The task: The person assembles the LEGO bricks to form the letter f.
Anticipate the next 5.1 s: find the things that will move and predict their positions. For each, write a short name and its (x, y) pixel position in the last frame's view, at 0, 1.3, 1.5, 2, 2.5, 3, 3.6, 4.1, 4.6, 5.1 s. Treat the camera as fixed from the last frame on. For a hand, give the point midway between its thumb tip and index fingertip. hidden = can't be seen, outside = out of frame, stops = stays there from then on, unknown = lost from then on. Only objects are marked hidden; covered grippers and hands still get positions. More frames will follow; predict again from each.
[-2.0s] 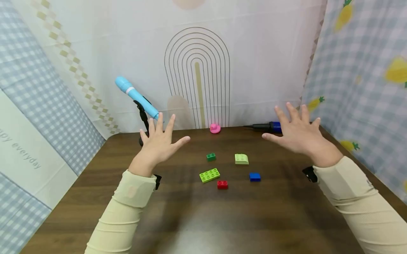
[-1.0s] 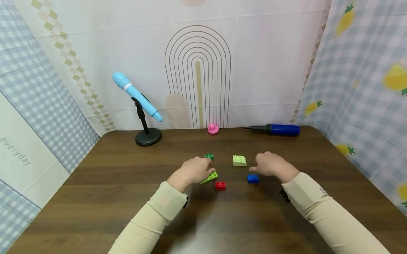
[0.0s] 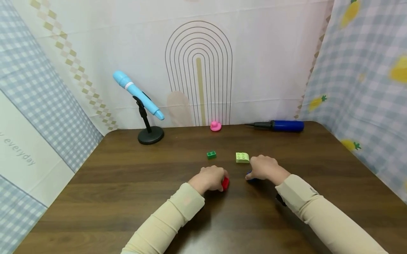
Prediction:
red LEGO brick: (226, 183) (227, 187) (227, 189) (228, 190) (228, 190) (228, 191) (230, 191) (228, 192) stops
blue LEGO brick: hidden (229, 177) (229, 178) (229, 179) (229, 179) (229, 180) (229, 181) (228, 182) (228, 183) (225, 185)
right hand: (250, 175) (230, 179) (229, 180) (229, 181) (230, 181) (229, 183) (230, 183) (229, 185) stops

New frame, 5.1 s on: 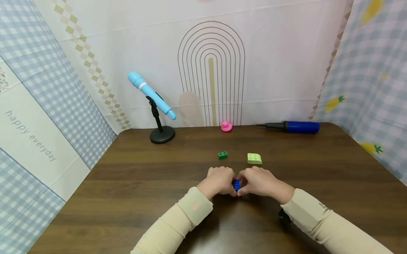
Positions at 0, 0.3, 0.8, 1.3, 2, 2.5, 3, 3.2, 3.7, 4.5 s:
red LEGO brick: (238, 194) (228, 190) (215, 186) (214, 186) (240, 187) (244, 194) (238, 196) stops
blue LEGO brick: (237, 186) (227, 182) (214, 179) (215, 179) (233, 181) (237, 185) (239, 187) (239, 187) hidden hidden
lime green flat LEGO plate: hidden (224, 172) (224, 172) (221, 173) (250, 175) (247, 179) (242, 180) stops
left hand: (236, 190) (227, 187) (214, 183) (215, 183) (233, 185) (236, 186) (238, 180) stops
right hand: (239, 188) (241, 183) (232, 175) (224, 174) (253, 179) (250, 182) (245, 181) stops

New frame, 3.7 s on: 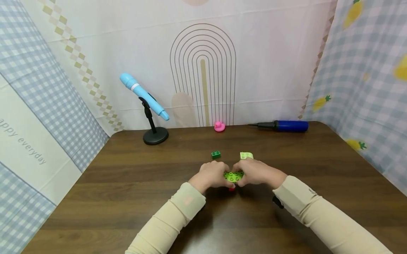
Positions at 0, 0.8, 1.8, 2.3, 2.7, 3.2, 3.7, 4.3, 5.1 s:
dark green LEGO brick: (216, 154) (216, 154) (216, 154) (216, 154) (216, 154) (227, 164) (240, 170) (243, 169) (242, 163)
left hand: (233, 180) (232, 179) (218, 177) (214, 179) (215, 180) (221, 180) (230, 181) stops
right hand: (237, 180) (239, 178) (239, 165) (223, 155) (220, 154) (231, 163) (243, 168) (244, 171) (242, 165)

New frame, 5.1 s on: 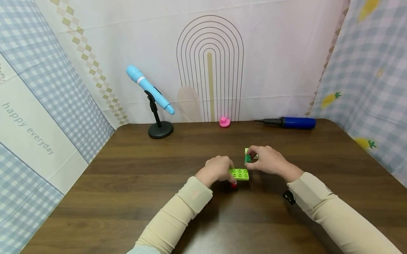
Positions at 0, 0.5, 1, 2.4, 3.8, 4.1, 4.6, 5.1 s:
dark green LEGO brick: (248, 159) (241, 162) (237, 167) (235, 170) stops
right hand: (247, 161) (241, 166) (236, 169) (234, 174) (255, 161) (261, 155) (252, 151) (253, 157)

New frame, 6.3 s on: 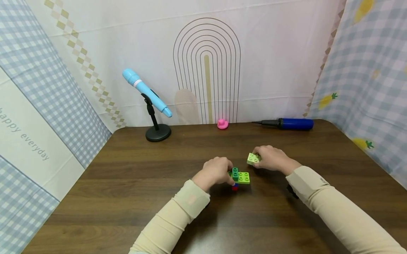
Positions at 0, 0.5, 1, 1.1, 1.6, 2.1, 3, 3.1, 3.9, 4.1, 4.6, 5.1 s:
pale green curved LEGO brick: (253, 159) (253, 158) (250, 160) (249, 160) (247, 160) (244, 163) (240, 168) stops
right hand: (254, 160) (254, 160) (251, 161) (249, 161) (248, 162) (244, 165) (241, 170) stops

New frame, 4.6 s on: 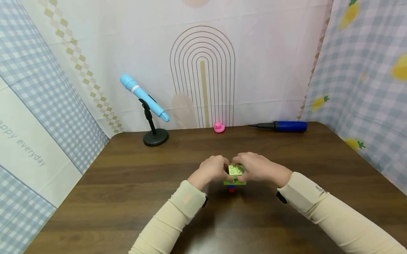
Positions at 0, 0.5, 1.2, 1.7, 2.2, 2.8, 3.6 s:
blue LEGO brick: (231, 187) (231, 187) (231, 187) (231, 187) (231, 187) (231, 184) (231, 176)
lime green flat LEGO plate: (235, 183) (235, 183) (235, 183) (235, 183) (235, 183) (234, 179) (233, 170)
dark green LEGO brick: hidden hidden hidden hidden hidden (234, 178) (230, 165)
pale green curved LEGO brick: (235, 171) (236, 171) (236, 170) (235, 169) (235, 169) (235, 170) (235, 159)
right hand: (237, 174) (237, 174) (236, 173) (237, 173) (237, 171) (241, 175) (242, 167)

